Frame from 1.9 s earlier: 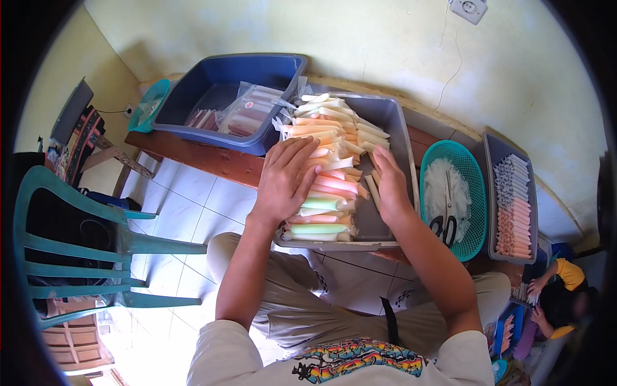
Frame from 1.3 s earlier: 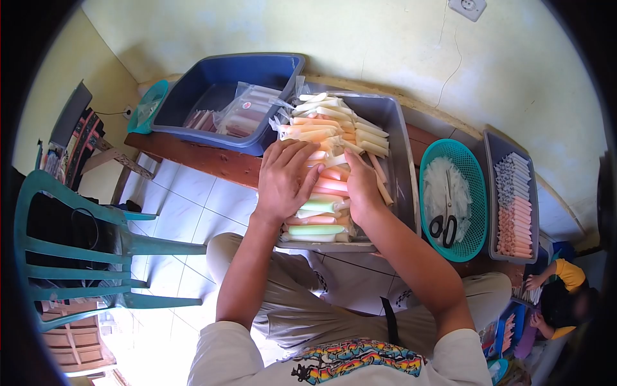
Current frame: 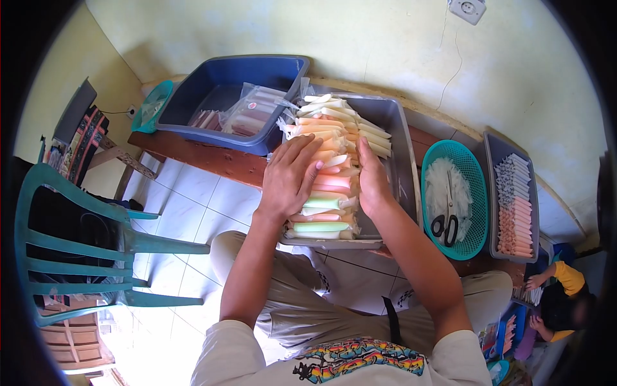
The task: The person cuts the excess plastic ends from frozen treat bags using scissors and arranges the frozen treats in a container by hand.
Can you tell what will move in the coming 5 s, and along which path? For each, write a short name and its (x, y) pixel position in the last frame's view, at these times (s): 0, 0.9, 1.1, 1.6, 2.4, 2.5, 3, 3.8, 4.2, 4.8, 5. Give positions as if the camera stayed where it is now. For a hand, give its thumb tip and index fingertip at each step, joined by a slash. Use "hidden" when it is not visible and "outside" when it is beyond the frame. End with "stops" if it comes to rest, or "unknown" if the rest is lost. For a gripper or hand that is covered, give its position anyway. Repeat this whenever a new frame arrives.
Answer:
left hand: (322, 163)/(318, 140) (331, 167)/(328, 142) (331, 167)/(328, 143) (333, 183)/(328, 146) (335, 190)/(328, 153) (336, 190)/(328, 153) (335, 171)/(331, 141) stops
right hand: (365, 136)/(340, 139) (351, 154)/(323, 164) (353, 156)/(323, 163) (369, 153)/(340, 160) (360, 154)/(327, 158) (362, 154)/(330, 157) (360, 161)/(363, 149) (353, 167)/(355, 163) (355, 163)/(348, 166) (349, 171)/(343, 171) (350, 175)/(344, 173)

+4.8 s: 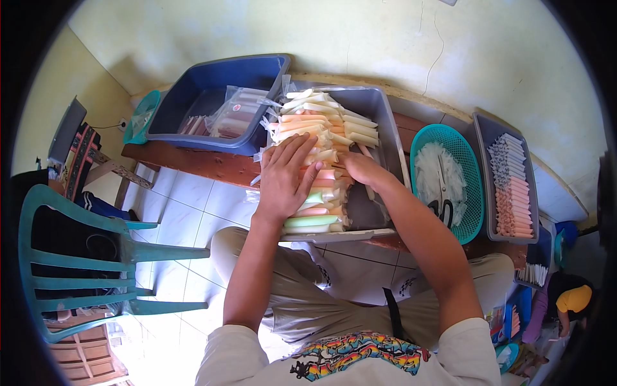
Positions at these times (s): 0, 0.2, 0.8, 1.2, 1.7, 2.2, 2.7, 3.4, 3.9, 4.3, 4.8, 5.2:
bunch of orange and pale green ice pops: hidden hidden (347, 165) (349, 166) (353, 162) (365, 149) (359, 122) (298, 122) (294, 118) (296, 115) stops
right hand: (337, 164)/(332, 164) (339, 168)/(333, 166) (335, 169)/(337, 161) (342, 170)/(344, 161) (354, 166)/(356, 154) (369, 151)/(374, 136) (365, 128)/(369, 109) (298, 122)/(294, 107) (305, 112)/(298, 103) (310, 111)/(304, 100) (311, 103)/(312, 98) (307, 101)/(308, 100)

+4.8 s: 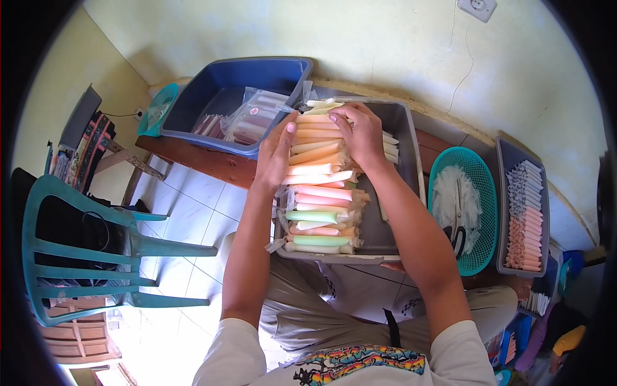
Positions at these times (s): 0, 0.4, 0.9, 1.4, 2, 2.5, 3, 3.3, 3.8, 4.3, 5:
left hand: (292, 122)/(292, 115) (301, 126)/(298, 117) (294, 126)/(294, 115) (330, 184)/(327, 152) (332, 209)/(323, 169) (330, 208)/(324, 169) (331, 209)/(325, 169) (331, 207)/(322, 167) (334, 203)/(321, 166) (347, 138)/(340, 116) (343, 122)/(331, 110)
right hand: (332, 115)/(333, 110) (328, 113)/(329, 111) (352, 109)/(351, 101) (371, 150)/(369, 146) (365, 176)/(348, 185) (358, 170)/(330, 174) (362, 171)/(332, 177) (363, 176)/(334, 181) (367, 171)/(332, 177) (375, 157)/(382, 127) (358, 159)/(351, 158)

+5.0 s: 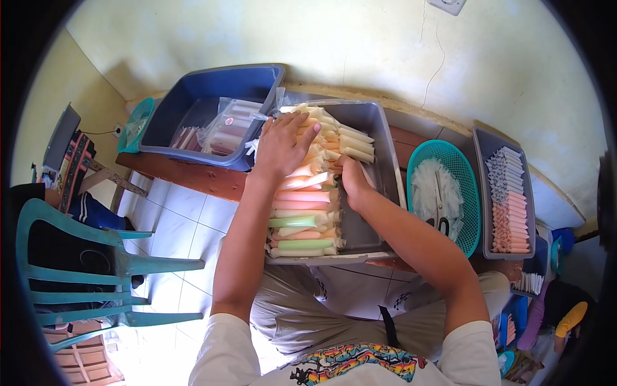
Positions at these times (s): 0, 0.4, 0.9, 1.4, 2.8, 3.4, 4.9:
bunch of cream-white ice pops: (357, 145) (357, 145) (357, 145) (359, 142) (357, 145) (357, 145) (342, 137)
right hand: (334, 160)/(328, 161) (333, 164)/(328, 166) (334, 161)/(321, 166) (334, 140)/(342, 136) (331, 137)/(328, 139) (332, 141)/(323, 145) (349, 135)/(348, 131)

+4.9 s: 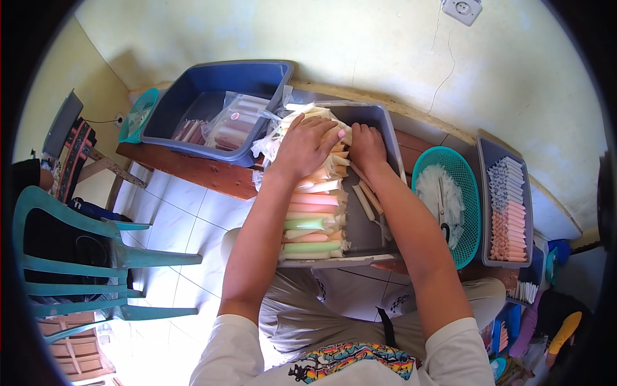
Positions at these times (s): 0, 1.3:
bunch of cream-white ice pops: (349, 138) (362, 145)
left hand: (342, 132)/(335, 125) (350, 143)/(355, 120)
right hand: (356, 137)/(355, 133) (351, 153)/(365, 131)

